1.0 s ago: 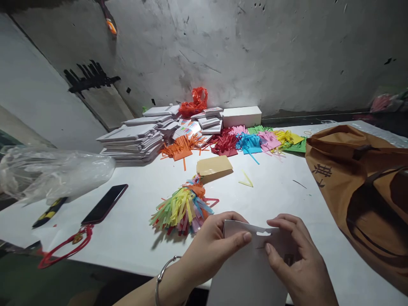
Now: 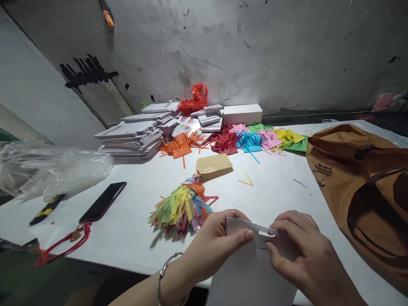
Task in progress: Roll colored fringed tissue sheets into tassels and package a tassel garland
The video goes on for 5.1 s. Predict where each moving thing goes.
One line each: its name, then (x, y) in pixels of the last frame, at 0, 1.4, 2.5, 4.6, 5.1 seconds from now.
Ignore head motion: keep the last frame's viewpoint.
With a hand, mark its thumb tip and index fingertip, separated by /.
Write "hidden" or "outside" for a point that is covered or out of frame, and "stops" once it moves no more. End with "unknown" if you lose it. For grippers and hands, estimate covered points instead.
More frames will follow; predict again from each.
white printed garland box: (252, 272) (252, 265) (244, 263) (271, 220) (270, 201)
left hand: (259, 233)/(250, 236) (253, 223)/(247, 225) (245, 219)/(239, 218) (229, 254)/(247, 247) (288, 229)/(306, 214)
right hand: (272, 240)/(270, 237) (264, 226)/(268, 237) (232, 276)/(236, 235) unknown

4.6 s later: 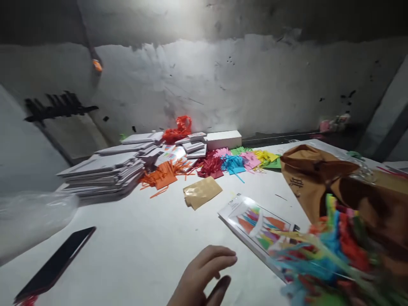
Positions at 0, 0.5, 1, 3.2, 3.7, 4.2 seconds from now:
white printed garland box: (260, 234) (259, 218) (257, 218) hidden (241, 259) (258, 250)
left hand: (227, 279)/(243, 265) (279, 244)/(291, 225) (276, 246)/(291, 231) unknown

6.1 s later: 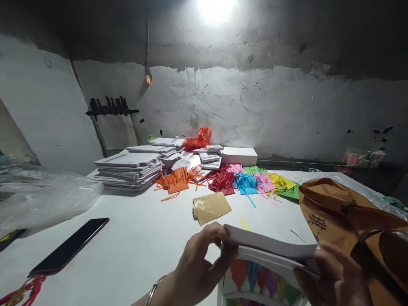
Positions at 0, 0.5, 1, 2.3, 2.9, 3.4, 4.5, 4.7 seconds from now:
white printed garland box: (265, 276) (268, 280) (270, 281) (260, 273) (259, 276) (262, 281) (270, 289) (269, 292)
left hand: (226, 247)/(227, 240) (241, 255)/(256, 248) (244, 254)/(256, 250) (251, 255)/(253, 238) (253, 255)/(258, 242) (248, 255)/(257, 250) (257, 261)/(246, 222) (251, 256)/(246, 230)

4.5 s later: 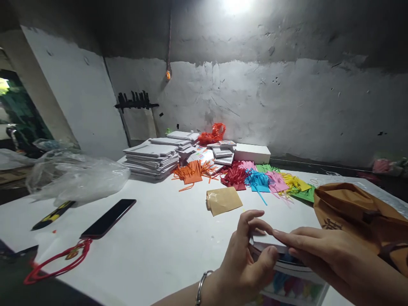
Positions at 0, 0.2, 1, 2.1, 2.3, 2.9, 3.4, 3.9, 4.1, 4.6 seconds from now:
white printed garland box: (288, 276) (286, 279) (301, 284) (191, 256) (190, 245) (189, 225) (189, 222) (188, 218) (191, 216) (191, 219)
tan glossy sticker sheet: (224, 201) (224, 201) (224, 201) (224, 201) (224, 201) (223, 206) (224, 210) (223, 209) (223, 210) (227, 214)
left hand: (275, 251)/(264, 216) (269, 246)/(264, 222) (313, 264)/(339, 268) (207, 208)/(199, 225) (205, 214)/(197, 228) (207, 197)/(208, 191) (215, 196)/(214, 201) (213, 197)/(214, 200) (214, 197)/(215, 200) (217, 201)/(217, 203)

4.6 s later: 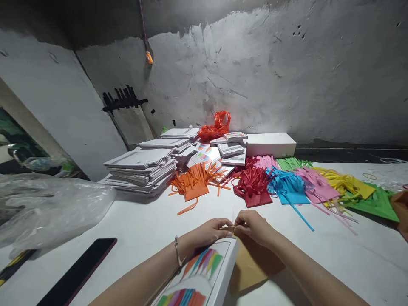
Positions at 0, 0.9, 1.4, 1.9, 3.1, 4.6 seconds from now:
white printed garland box: (196, 279) (204, 283) (204, 283) (208, 282) outside hidden
tan glossy sticker sheet: (254, 259) (252, 258) (257, 256) (259, 259) (253, 236) (253, 236)
left hand: (235, 235)/(234, 235) (236, 232)/(226, 237) (235, 234)/(227, 239) (235, 236)/(228, 241) outside unknown
right hand: (231, 227)/(236, 227) (236, 228)/(234, 234) (251, 214)/(245, 216) (248, 226)/(247, 231) outside unknown

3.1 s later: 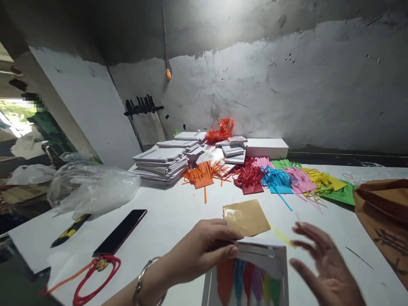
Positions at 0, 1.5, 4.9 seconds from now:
white printed garland box: (245, 279) outside (230, 147)
left hand: (239, 253)/(245, 247) outside (330, 224)/(325, 221)
right hand: (298, 255)/(303, 231) outside (327, 206)/(329, 202)

